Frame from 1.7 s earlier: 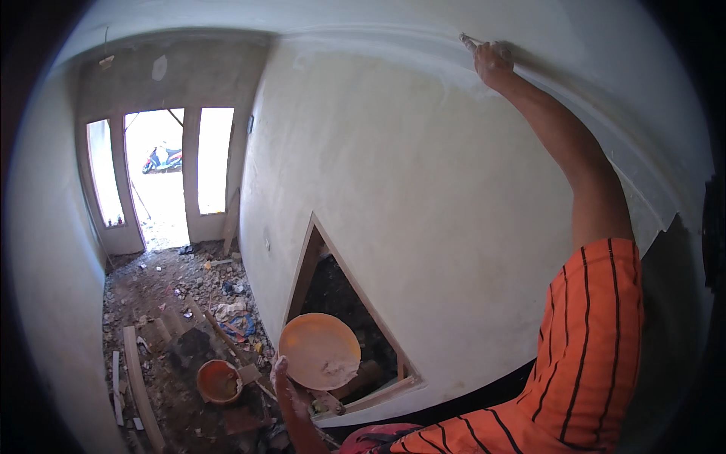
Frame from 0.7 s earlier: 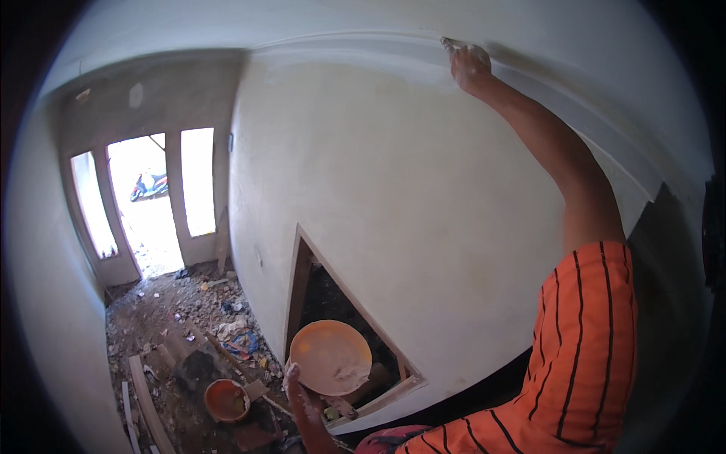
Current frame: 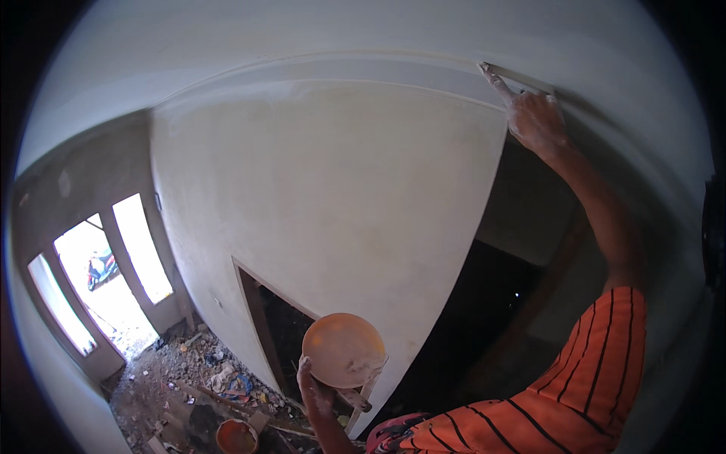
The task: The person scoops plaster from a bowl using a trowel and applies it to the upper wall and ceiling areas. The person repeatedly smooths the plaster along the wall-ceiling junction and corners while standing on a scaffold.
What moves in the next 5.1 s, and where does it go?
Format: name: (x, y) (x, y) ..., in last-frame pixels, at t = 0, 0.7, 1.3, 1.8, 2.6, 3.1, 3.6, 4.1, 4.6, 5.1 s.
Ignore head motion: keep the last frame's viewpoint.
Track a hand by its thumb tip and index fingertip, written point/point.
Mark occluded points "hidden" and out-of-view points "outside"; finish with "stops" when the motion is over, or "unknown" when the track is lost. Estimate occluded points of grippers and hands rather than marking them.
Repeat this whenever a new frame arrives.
orange plastic plaster bowl: (344, 351) (341, 350) (352, 360) (353, 370) (341, 368) (290, 372) (246, 363) (257, 410) (262, 410) (255, 414)
plaster-covered putty knife (trowel): (353, 398) (358, 402) (361, 411) (354, 419) (355, 416) hidden hidden hidden hidden hidden
left hand: (306, 360)/(315, 347) (301, 362)/(307, 348) (312, 362)/(316, 352) (314, 364)/(319, 359) (309, 368)/(309, 360) (267, 371)/(262, 361) (215, 360)/(208, 352) (230, 423)/(222, 408) (225, 423)/(230, 409) (222, 432)/(218, 418)
right hand: (521, 106)/(487, 67) (466, 286)/(454, 268) (406, 389)/(387, 372) (395, 401)/(376, 391) (384, 356)/(362, 348) (395, 129)/(429, 114) outside/(425, 22) (385, 29)/(423, 45) (401, 47)/(442, 55) (397, 26)/(430, 41)

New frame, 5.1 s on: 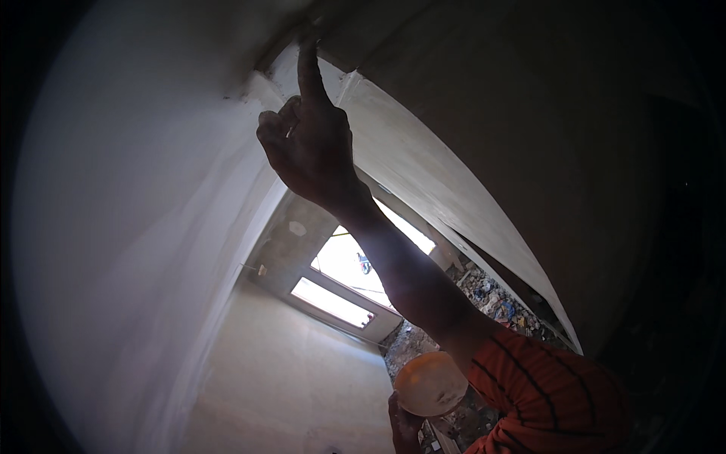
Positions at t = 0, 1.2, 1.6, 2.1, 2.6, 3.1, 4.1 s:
orange plastic plaster bowl: (432, 384) (440, 383) (442, 384) (444, 383) stops
left hand: (396, 397)/(407, 384) (405, 392)/(420, 380) (404, 394)/(420, 382) (406, 393)/(423, 380) (407, 394)/(423, 381) (410, 396)/(426, 383) (411, 396)/(422, 387)
right hand: (269, 123)/(316, 42) (284, 134)/(315, 58) (263, 118)/(340, 37) (284, 125)/(349, 40) (286, 126)/(344, 48) (277, 139)/(321, 52) (287, 139)/(337, 57)

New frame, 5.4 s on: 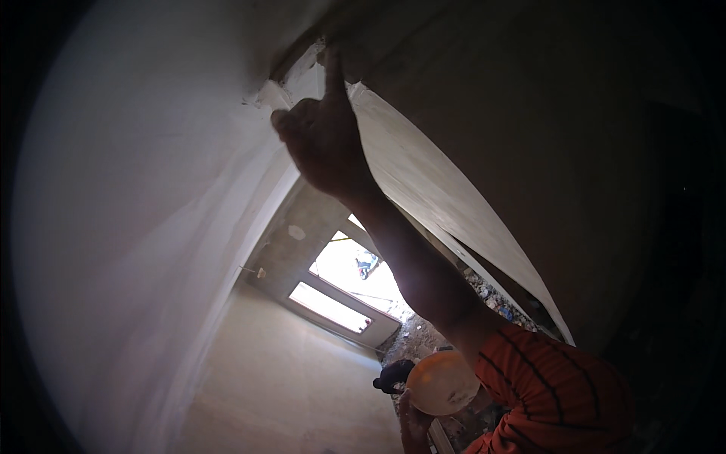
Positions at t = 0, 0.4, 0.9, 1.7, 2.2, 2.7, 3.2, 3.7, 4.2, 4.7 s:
orange plastic plaster bowl: (444, 384) (447, 383) (446, 372) (463, 335) (462, 336) (473, 342) (422, 318) (413, 319) (413, 324) (417, 320)
plaster-covered putty knife (trowel): hidden hidden hidden hidden (542, 126) (439, 74) (510, 328) (431, 125) (417, 115) (414, 111)
left hand: (406, 392)/(423, 379) (412, 394)/(426, 383) (412, 384)/(422, 372) (435, 351)/(443, 331) (434, 363)/(429, 333) (463, 369)/(438, 345) (424, 343)/(397, 325) (416, 334)/(398, 323) (420, 343)/(398, 330) (419, 345)/(404, 322)
right hand: (279, 119)/(334, 55) (289, 125)/(343, 38) (369, 273)/(354, 211) (469, 347)/(468, 332) (570, 184)/(559, 114) (475, 96)/(441, 60) (522, 342)/(511, 328) (459, 166)/(444, 126) (451, 153)/(431, 118) (445, 147)/(426, 114)

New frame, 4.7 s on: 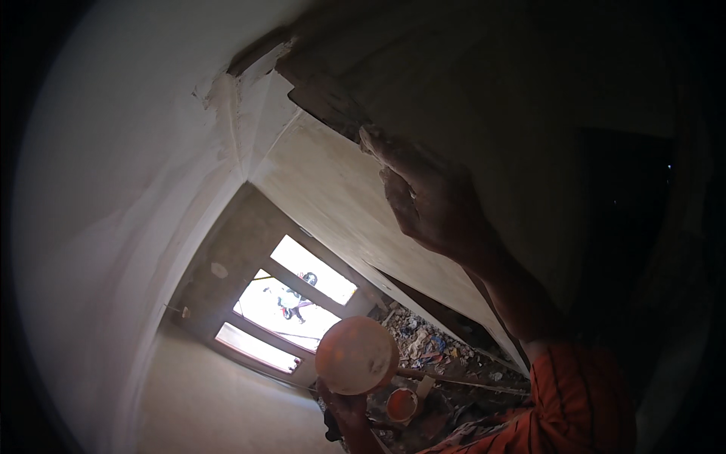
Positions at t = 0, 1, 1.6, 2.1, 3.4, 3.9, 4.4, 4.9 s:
orange plastic plaster bowl: (356, 355) (364, 354) (406, 339) (396, 357) (413, 345) (441, 350) (446, 355) (448, 345)
plaster-covered putty knife (trowel): (357, 131) (467, 178) (477, 355) (512, 332) (497, 328) (465, 349) (469, 351) (473, 352)
left hand: (363, 381)/(342, 359) (350, 376)/(339, 360) (370, 336)/(375, 329) (354, 359)/(366, 352) (388, 345)/(389, 335) (427, 336)/(424, 328) stops
right hand: (386, 171)/(371, 133) (477, 202)/(475, 163) (505, 352)/(496, 335) (526, 337)/(523, 325) (516, 331)/(508, 321) (478, 349)/(479, 348) (472, 360)/(473, 354) (477, 344)/(476, 343)

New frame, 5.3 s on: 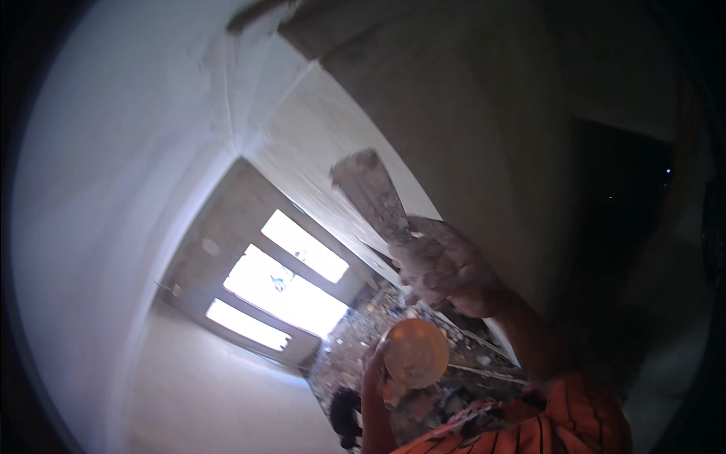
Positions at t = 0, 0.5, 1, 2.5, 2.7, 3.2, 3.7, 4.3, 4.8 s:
orange plastic plaster bowl: (414, 353) (367, 374) (374, 399) (473, 346) (475, 343) (480, 342) (474, 326) (420, 305) (418, 310)
plaster-covered putty knife (trowel): (389, 221) (219, 93) (221, 115) outside outside outside outside (470, 331) (464, 325)
left hand: (385, 342)/(388, 336) (326, 363)/(335, 355) (337, 399)/(343, 391) (447, 333)/(469, 317) (449, 330)/(470, 315) (456, 328)/(474, 312) (436, 317)/(456, 304) (384, 317)/(401, 303) (403, 321)/(400, 296)
right hand: (416, 289)/(400, 222) (161, 121)/(241, 74) (202, 126)/(244, 99) outside outside outside outside (499, 345)/(475, 335) (493, 320)/(475, 312)

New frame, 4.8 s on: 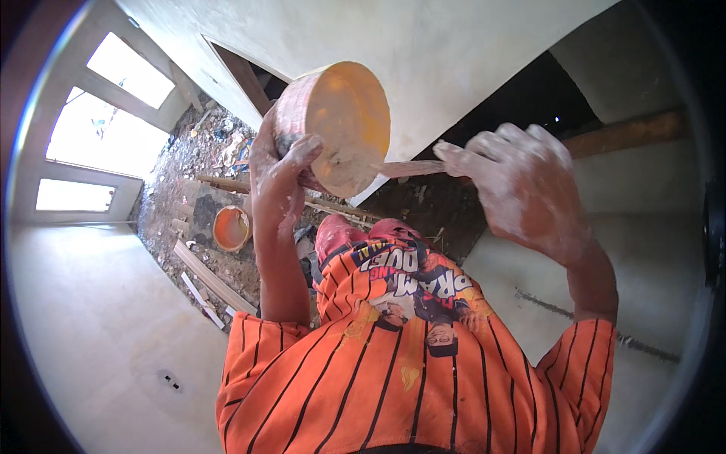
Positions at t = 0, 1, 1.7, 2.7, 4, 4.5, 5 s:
orange plastic plaster bowl: (337, 128) (346, 160) (344, 164) stops
plaster-covered putty knife (trowel): (429, 168) (599, 89) hidden hidden hidden hidden hidden
left hand: (317, 144)/(295, 102) (321, 156)/(313, 125) (321, 162)/(318, 133) stops
right hand: (482, 175)/(452, 153) (623, 163)/(628, 94) unknown

